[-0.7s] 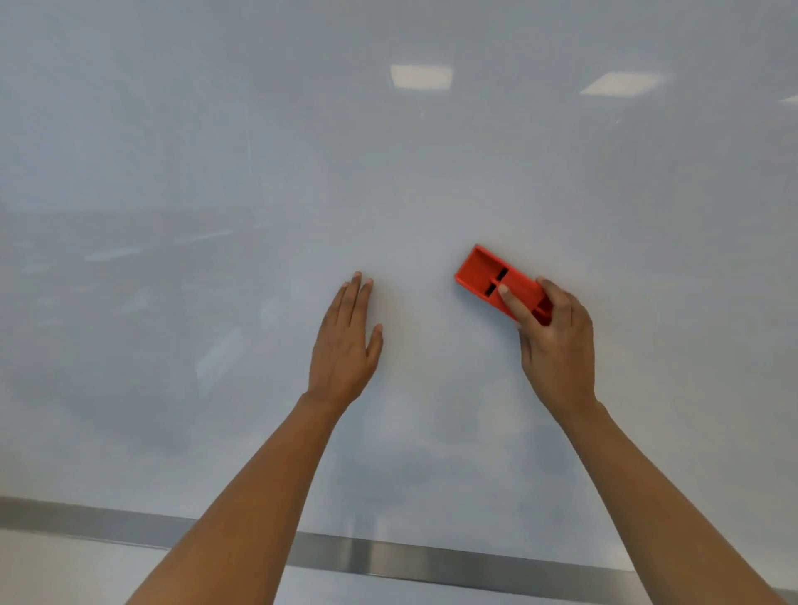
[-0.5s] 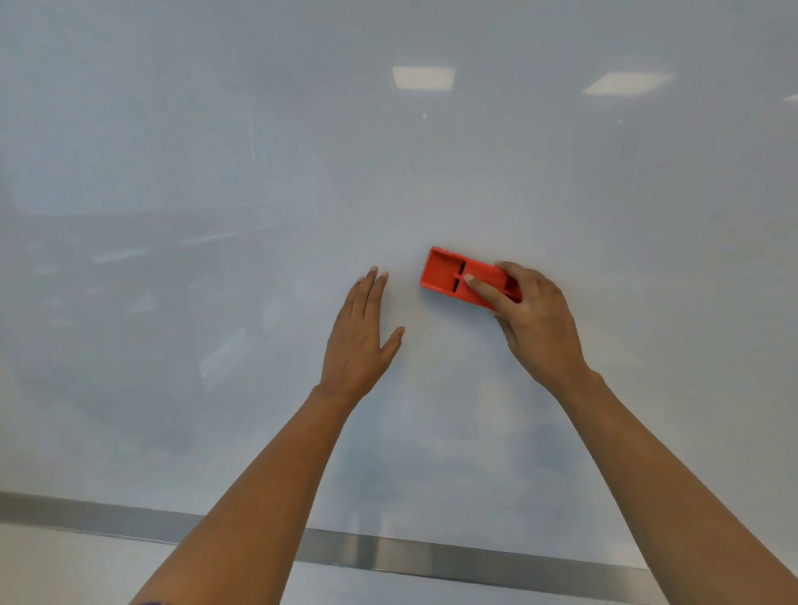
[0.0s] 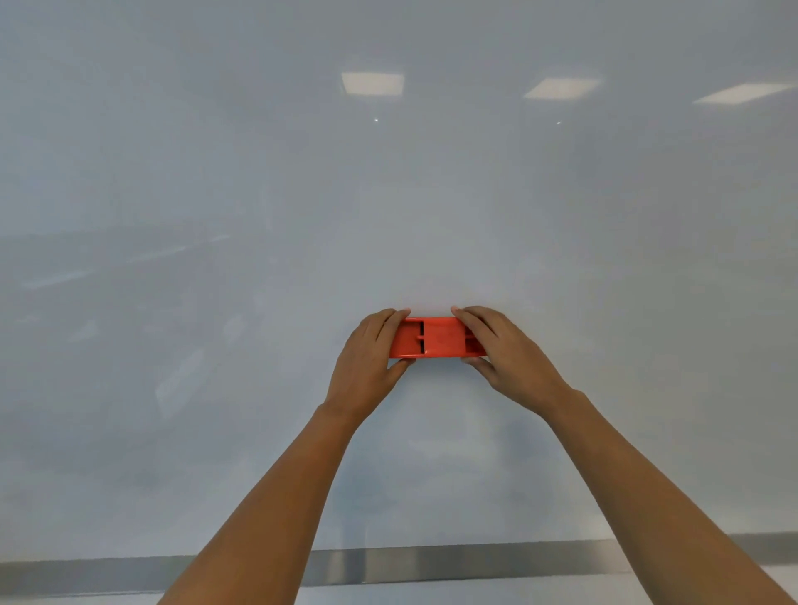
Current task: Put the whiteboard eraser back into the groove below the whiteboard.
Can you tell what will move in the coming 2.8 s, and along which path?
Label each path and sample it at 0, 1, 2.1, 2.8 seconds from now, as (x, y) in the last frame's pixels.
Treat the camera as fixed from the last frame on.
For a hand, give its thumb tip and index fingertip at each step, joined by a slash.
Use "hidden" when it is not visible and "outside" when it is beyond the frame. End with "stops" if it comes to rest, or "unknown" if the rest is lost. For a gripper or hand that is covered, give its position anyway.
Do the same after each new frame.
red whiteboard eraser: (439, 337) (618, 519) (626, 547) (634, 545)
left hand: (412, 357)/(402, 310) (585, 533)/(578, 491) (589, 559)/(585, 532) (618, 582)/(592, 543)
right hand: (464, 357)/(457, 309) (639, 538)/(616, 490) outside/(647, 561) outside/(657, 585)

